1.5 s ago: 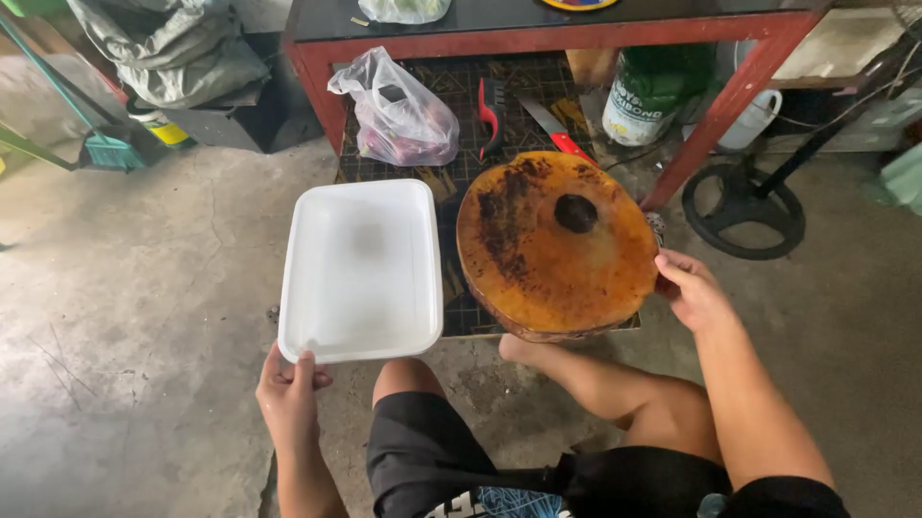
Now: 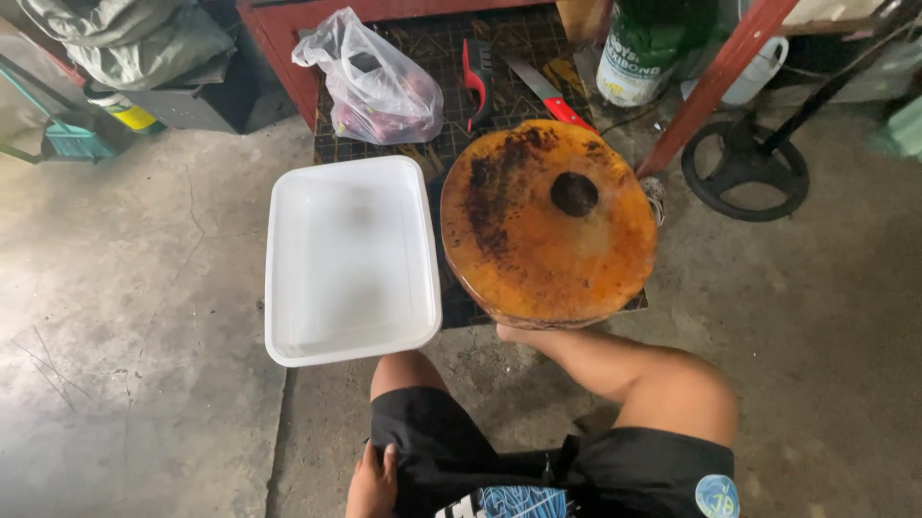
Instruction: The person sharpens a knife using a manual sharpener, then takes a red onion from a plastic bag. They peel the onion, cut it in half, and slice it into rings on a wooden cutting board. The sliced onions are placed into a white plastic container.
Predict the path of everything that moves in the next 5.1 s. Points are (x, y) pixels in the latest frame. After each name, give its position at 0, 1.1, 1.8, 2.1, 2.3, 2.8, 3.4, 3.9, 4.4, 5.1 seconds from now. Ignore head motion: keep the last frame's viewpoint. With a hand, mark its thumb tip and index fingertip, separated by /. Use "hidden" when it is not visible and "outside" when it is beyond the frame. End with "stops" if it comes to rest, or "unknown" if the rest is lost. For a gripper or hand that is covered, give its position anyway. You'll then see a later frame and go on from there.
red-handled kitchen knife: (547, 95) (548, 86) (772, 199) (853, 321) (892, 340) (829, 344) (583, 313) (519, 257) (602, 344) (593, 316)
red and black knife sharpener: (477, 86) (477, 86) (472, 76) (472, 85) (473, 76) (463, 143) (516, 269) stops
right hand: (840, 455)/(836, 448) (579, 131)/(581, 102) (787, 267)/(772, 264) (838, 357)/(807, 371) (860, 388)/(832, 395) (779, 406)/(784, 392) (619, 387)/(626, 339) (568, 325)/(566, 289) (709, 424)/(708, 402) (672, 404)/(669, 380)

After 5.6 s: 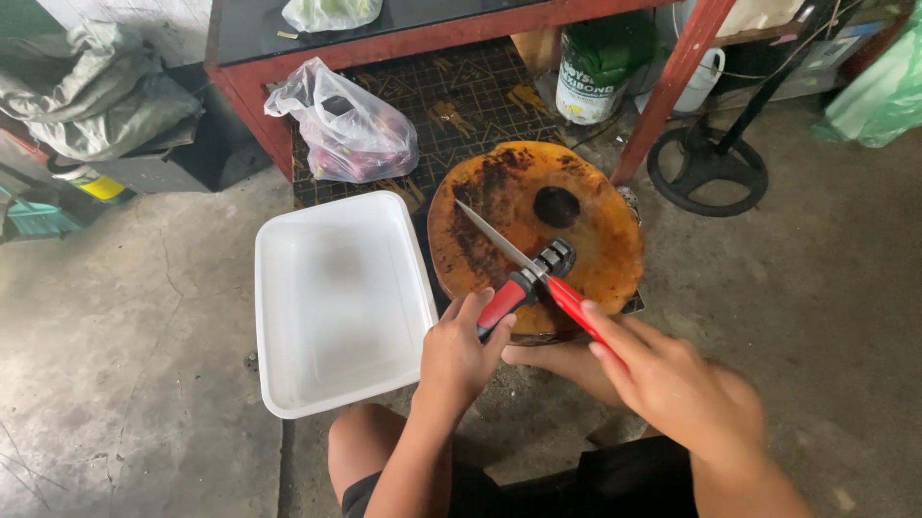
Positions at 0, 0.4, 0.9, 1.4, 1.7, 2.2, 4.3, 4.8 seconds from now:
red-handled kitchen knife: (533, 269) (613, 331) (523, 259) (631, 336) (519, 256) (624, 330) hidden hidden
right hand: (602, 352)/(589, 303) (701, 418)/(674, 359) (584, 341)/(570, 291) (731, 413)/(697, 359) (577, 336)/(565, 290) (719, 403)/(686, 350) unknown

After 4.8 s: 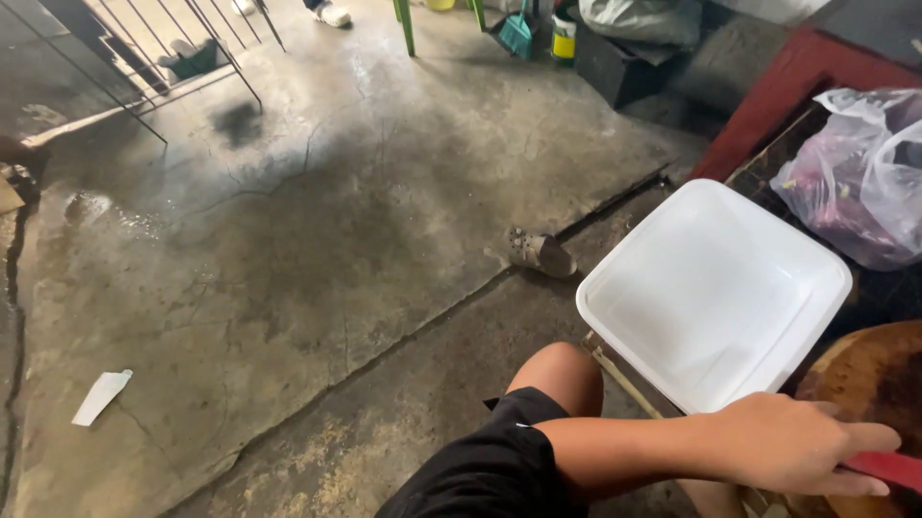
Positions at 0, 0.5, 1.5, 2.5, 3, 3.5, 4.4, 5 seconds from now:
red and black knife sharpener: (886, 469) (920, 471) (904, 468) (906, 464) (913, 467) (914, 474) (907, 463) (914, 463)
left hand: (876, 489)/(882, 457) (866, 478)/(869, 443) (856, 474)/(857, 436) (862, 472)/(863, 437) (858, 473)/(859, 437) (859, 474)/(863, 439) (856, 468)/(866, 433) (857, 466)/(863, 429)

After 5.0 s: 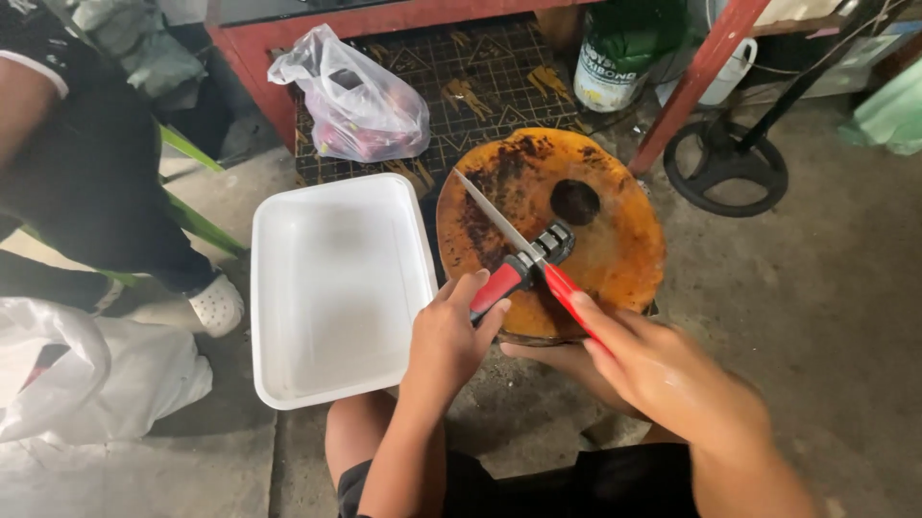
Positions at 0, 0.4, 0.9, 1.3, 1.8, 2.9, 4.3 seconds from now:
red-handled kitchen knife: (533, 256) (600, 306) (607, 321) (558, 282) (652, 302) (744, 253) (730, 246)
red and black knife sharpener: (516, 270) (513, 271) (515, 273) (516, 280) (509, 282) (494, 97) (492, 106)
left hand: (500, 306)/(486, 276) (502, 306)/(487, 277) (504, 309)/(486, 281) (507, 311)/(489, 284) (503, 308)/(482, 274) (490, 106)/(480, 94) (329, 122)/(343, 100)
right hand: (603, 357)/(574, 302) (688, 396)/(652, 334) (689, 415)/(656, 344) (634, 357)/(589, 297) (739, 368)/(742, 324) (702, 300)/(705, 282) (698, 301)/(698, 278)

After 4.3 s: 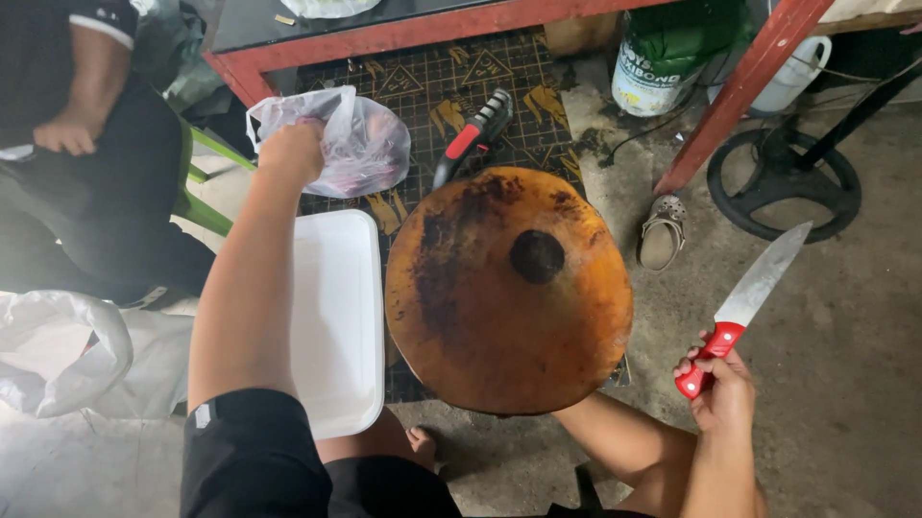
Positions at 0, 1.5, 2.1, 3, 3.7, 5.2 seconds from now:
red-handled kitchen knife: (742, 305) (724, 300) (720, 312) (681, 329) (681, 367) (534, 417)
red onion: hidden (305, 142) (263, 118) (482, 334) (477, 338) (472, 340)
left hand: (301, 157)/(320, 132) (321, 171)/(292, 152) (309, 136)/(252, 95) (483, 370)/(485, 304) (473, 332)/(476, 313) (472, 330)/(470, 323)
right hand: (697, 365)/(702, 337) (692, 363)/(694, 336) (683, 360)/(690, 340) (662, 371)/(668, 366) (680, 472)/(700, 415) outside/(565, 457)

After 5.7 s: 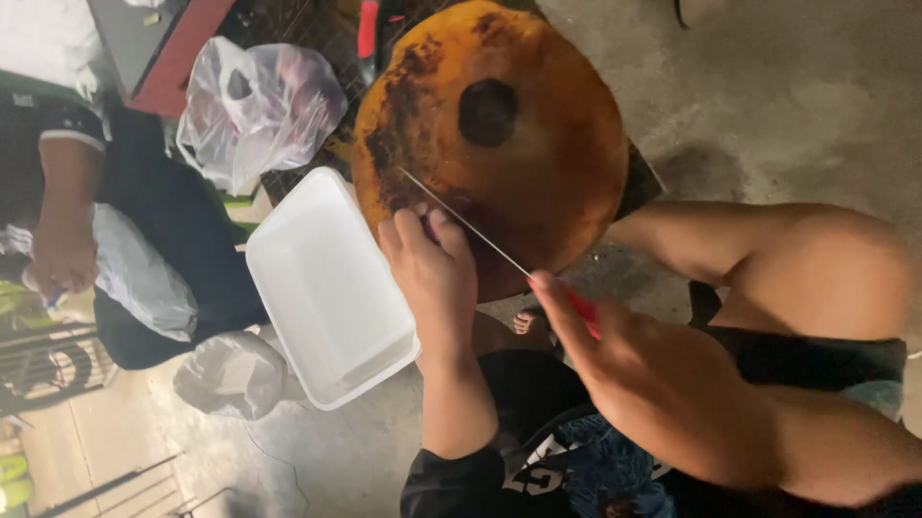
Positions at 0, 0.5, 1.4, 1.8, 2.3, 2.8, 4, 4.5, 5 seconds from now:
red-handled kitchen knife: (504, 256) (497, 243) (475, 227) (466, 218) (460, 242) (464, 264) (457, 263) (485, 260) (513, 268)
red onion: (438, 226) (444, 228) (413, 277) (426, 269) (433, 271) (427, 257) (428, 256) (429, 254) (414, 280)
left hand: (437, 219)/(431, 219) (439, 216)/(430, 222) (453, 281)/(386, 244) (458, 275)/(401, 247) (459, 276)/(414, 243) (434, 257)/(411, 241) (425, 249)/(408, 234) (440, 261)/(407, 243) (449, 292)/(384, 258)
right hand: (590, 333)/(541, 277) (555, 328)/(533, 260) (555, 295)/(520, 242) (551, 295)/(524, 236) (567, 325)/(524, 275) (579, 329)/(520, 293) (557, 334)/(501, 289) (588, 324)/(528, 284) (630, 329)/(554, 291)

